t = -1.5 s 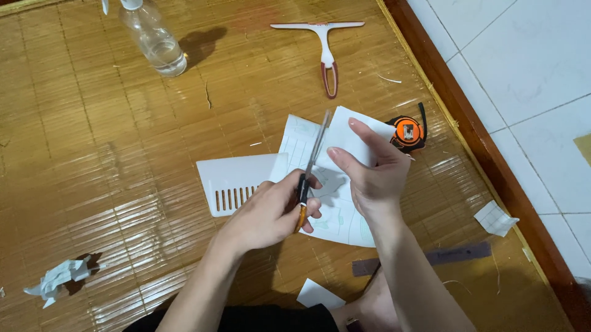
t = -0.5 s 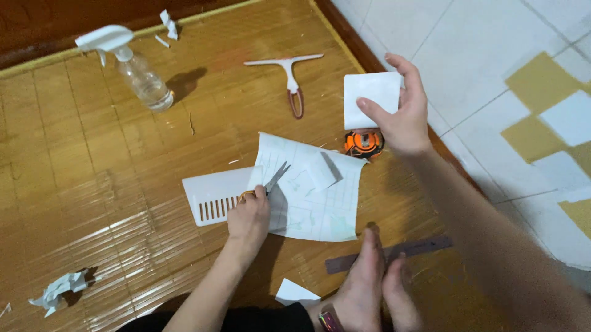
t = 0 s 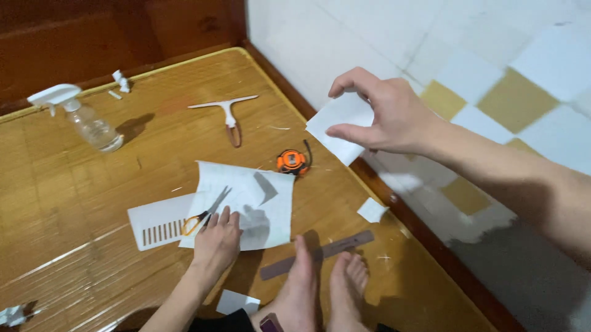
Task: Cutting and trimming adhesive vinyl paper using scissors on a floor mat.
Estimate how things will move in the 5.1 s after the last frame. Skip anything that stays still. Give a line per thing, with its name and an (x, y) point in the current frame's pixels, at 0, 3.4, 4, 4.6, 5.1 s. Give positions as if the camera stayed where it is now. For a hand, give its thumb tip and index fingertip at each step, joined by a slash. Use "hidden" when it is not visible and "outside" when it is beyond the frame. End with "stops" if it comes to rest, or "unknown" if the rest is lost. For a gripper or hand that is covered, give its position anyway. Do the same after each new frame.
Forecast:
small square of vinyl paper: (342, 127) (322, 179) stops
rectangular white vinyl strip: (256, 189) (290, 140) (294, 144) (266, 157) (279, 150)
left hand: (236, 230)/(232, 216) (353, 262)/(388, 265) (345, 255)/(348, 254) (271, 170)/(266, 165) (262, 185)/(260, 180)
right hand: (335, 130)/(336, 93) (310, 145)/(308, 141) (315, 147)/(320, 151) (311, 154)/(293, 139) (291, 161)/(297, 150)

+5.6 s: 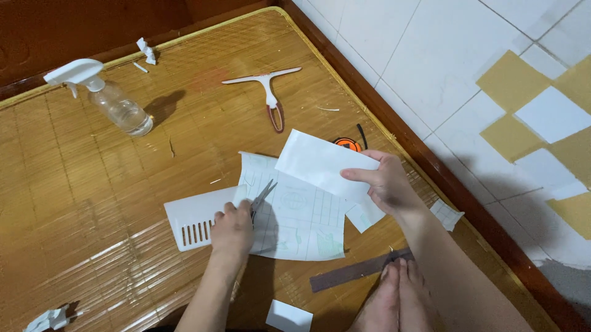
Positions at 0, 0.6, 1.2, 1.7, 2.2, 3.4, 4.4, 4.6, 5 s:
orange-handled scissors: (253, 205) (267, 195) (240, 188) (236, 189) (245, 183) (255, 204) (299, 209) stops
rectangular white vinyl strip: (327, 167) (330, 161) (319, 179) (315, 174) (294, 176) (313, 187) (346, 141) (345, 145) (345, 147)
left hand: (243, 222)/(245, 216) (280, 222)/(273, 195) (276, 194)/(257, 187) (271, 193)/(252, 185) (262, 181)/(254, 175) (282, 198)/(264, 188) (312, 231)/(300, 219) stops
right hand: (336, 176)/(342, 160) (346, 174)/(354, 157) (336, 180)/(342, 159) (334, 173)/(341, 161) (326, 187)/(306, 189) (347, 145)/(308, 179) (322, 173)/(333, 143) stops

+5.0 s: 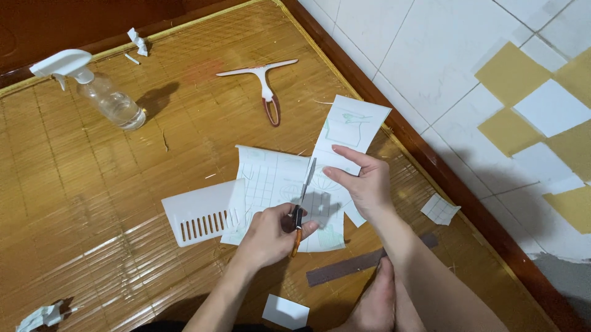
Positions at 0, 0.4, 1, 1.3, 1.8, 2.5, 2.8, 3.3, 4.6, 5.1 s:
orange-handled scissors: (299, 207) (300, 205) (297, 202) (295, 201) (292, 200) (300, 212) (302, 216) (299, 207) (290, 198) (306, 205)
rectangular white vinyl strip: (346, 143) (348, 143) (343, 147) (339, 152) (330, 159) (328, 177) (327, 181) (321, 182) (345, 163) (353, 154)
left hand: (315, 226)/(303, 221) (316, 228)/(305, 218) (314, 225)/(305, 211) (311, 223)/(304, 210) (308, 219)/(299, 209) (314, 224)/(305, 227) (317, 225)/(308, 230) (315, 218)/(307, 224) (312, 207)/(302, 196) (322, 226)/(307, 221)
right hand: (322, 172)/(335, 143) (324, 172)/(337, 142) (320, 175)/(331, 146) (317, 179)/(328, 150) (312, 183)/(321, 156) (310, 203)/(319, 178) (314, 209)/(322, 184) (311, 214)/(316, 189) (325, 182)/(335, 162) (333, 172)/(344, 154)

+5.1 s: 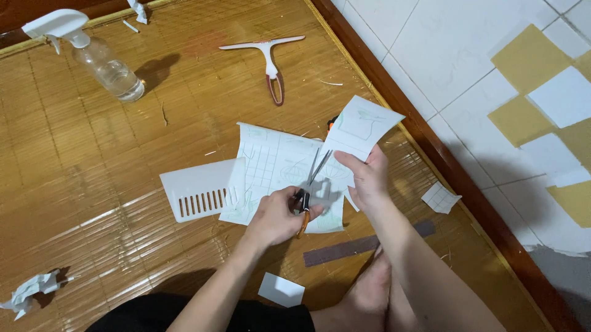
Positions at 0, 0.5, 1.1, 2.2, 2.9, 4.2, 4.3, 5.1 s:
orange-handled scissors: (307, 189) (306, 189) (305, 188) (304, 187) (299, 184) (295, 180) (296, 179) (265, 165)
rectangular white vinyl strip: (358, 137) (357, 140) (356, 140) (347, 146) (340, 148) (327, 153) stops
left hand: (322, 211)/(306, 205) (323, 210)/(309, 206) (322, 211)/(311, 203) (321, 207)/(310, 197) (316, 204)/(307, 194) (312, 197)/(300, 196) (312, 195)/(301, 192) (287, 169)/(282, 165)
right hand: (336, 155)/(348, 138) (334, 156)/(348, 136) (334, 156)/(347, 135) (329, 158)/(339, 140) (320, 160)/(330, 143) (306, 173)/(318, 154) (305, 174)/(316, 156) (321, 154)/(325, 161)

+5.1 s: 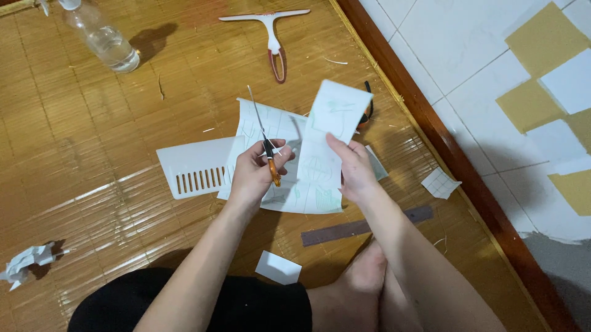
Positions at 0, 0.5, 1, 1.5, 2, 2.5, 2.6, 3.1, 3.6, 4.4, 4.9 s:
orange-handled scissors: (267, 144) (262, 145) (251, 140) (244, 142) (290, 193) (300, 186) (300, 184) stops
rectangular white vinyl strip: (331, 133) (307, 170) (306, 162) (314, 158) (327, 138) (312, 146) (312, 147) (312, 148) (311, 147) (309, 150) (307, 153)
left hand: (290, 148)/(284, 145) (293, 165)/(278, 149) (274, 147)/(273, 149) (275, 155)/(262, 150) (303, 212)/(294, 206) (308, 207)/(302, 198) (308, 206)/(302, 197) (308, 205)/(303, 198) (305, 205)/(301, 197) (304, 202)/(298, 197) (306, 200)/(300, 195)
right hand: (325, 134)/(329, 142) (341, 133)/(305, 167) (323, 158)/(327, 145) (336, 158)/(343, 151) (349, 147)/(353, 145) (335, 152)/(340, 149) (334, 152)/(339, 149) (334, 153)/(338, 151) (333, 154)/(338, 151) (331, 156)/(334, 153) (329, 158)/(333, 154)

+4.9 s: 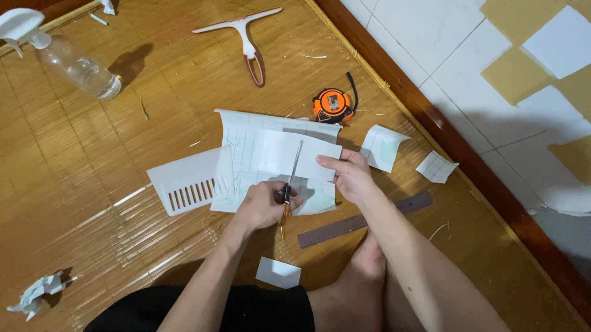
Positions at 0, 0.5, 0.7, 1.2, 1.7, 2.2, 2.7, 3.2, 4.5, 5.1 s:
orange-handled scissors: (288, 186) (288, 185) (289, 185) (288, 185) (271, 172) (262, 164) (263, 159) (288, 178) (294, 184) (294, 183)
rectangular white vinyl strip: (296, 156) (297, 157) (314, 163) (314, 165) (316, 162) (317, 167) (312, 164) (337, 156) stops
left hand: (298, 204)/(293, 199) (299, 202)/(294, 197) (300, 202)/(295, 197) (304, 200)/(295, 195) (290, 193)/(273, 178) (277, 180)/(261, 168) (289, 169)/(276, 161) (296, 194)/(291, 182) (295, 205)/(297, 190) (295, 205)/(298, 189)
right hand: (318, 158)/(323, 154) (315, 159)/(320, 154) (315, 162)/(319, 157) (314, 164)/(318, 158) (316, 161)/(320, 154) (315, 169)/(319, 156) (317, 164)/(318, 156) (331, 162)/(334, 147) stops

